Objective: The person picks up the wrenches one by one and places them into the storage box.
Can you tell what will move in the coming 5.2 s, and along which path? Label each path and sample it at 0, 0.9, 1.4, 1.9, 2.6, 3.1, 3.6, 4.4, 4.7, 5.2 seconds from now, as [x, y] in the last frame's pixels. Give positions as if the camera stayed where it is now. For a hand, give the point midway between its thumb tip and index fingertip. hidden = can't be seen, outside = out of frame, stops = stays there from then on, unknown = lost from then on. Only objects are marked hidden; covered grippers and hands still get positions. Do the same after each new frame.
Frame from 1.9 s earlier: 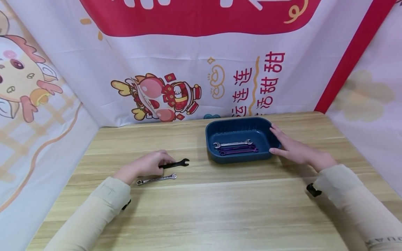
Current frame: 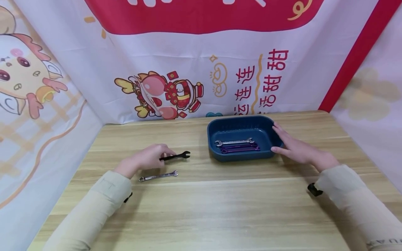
black wrench: [171, 157] [176, 148] [182, 144] [188, 141] [201, 137] [210, 135] [219, 134] [229, 133] [234, 133] [241, 131]
left hand: [167, 159] [172, 149] [178, 145] [184, 143] [197, 139] [206, 137] [215, 136] [224, 135] [227, 135] [235, 133]

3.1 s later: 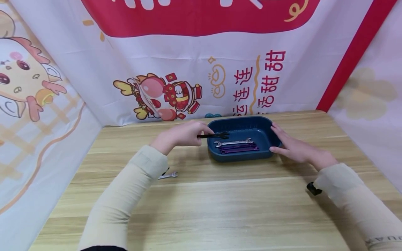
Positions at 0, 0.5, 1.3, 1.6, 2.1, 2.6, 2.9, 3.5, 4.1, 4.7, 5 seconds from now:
black wrench: [209, 136] [218, 134] [228, 133] [232, 133] [239, 132] [245, 132] [247, 132] [248, 131] [244, 132] stops
left hand: [205, 138] [214, 137] [223, 136] [226, 136] [234, 133] [239, 133] [243, 133] [242, 133] [240, 134] stops

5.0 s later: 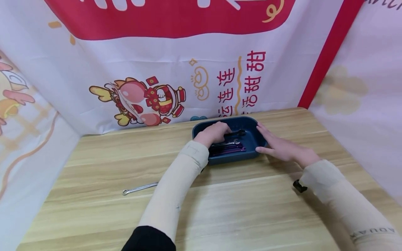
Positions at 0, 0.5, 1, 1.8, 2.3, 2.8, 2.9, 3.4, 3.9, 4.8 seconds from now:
left hand: [225, 136] [224, 137] [225, 138] [224, 138] [223, 137] [227, 131] [226, 130] [223, 130] [215, 129] [192, 143]

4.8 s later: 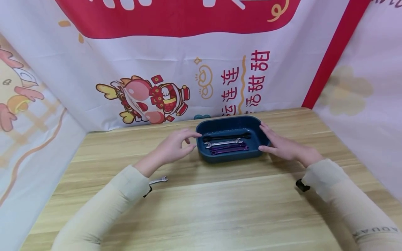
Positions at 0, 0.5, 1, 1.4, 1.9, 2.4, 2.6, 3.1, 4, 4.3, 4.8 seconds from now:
left hand: [195, 141] [181, 157] [170, 168] [163, 173] [155, 179] [150, 180] [150, 180] [148, 182] [148, 179] [148, 179] [153, 175]

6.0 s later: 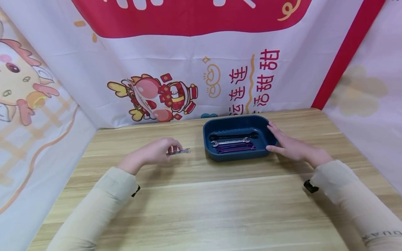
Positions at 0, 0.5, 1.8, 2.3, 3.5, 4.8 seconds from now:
small silver wrench: [177, 152] [183, 145] [209, 131] [215, 129] [232, 128] [235, 132]
left hand: [174, 155] [182, 147] [205, 132] [211, 131] [228, 129] [231, 133]

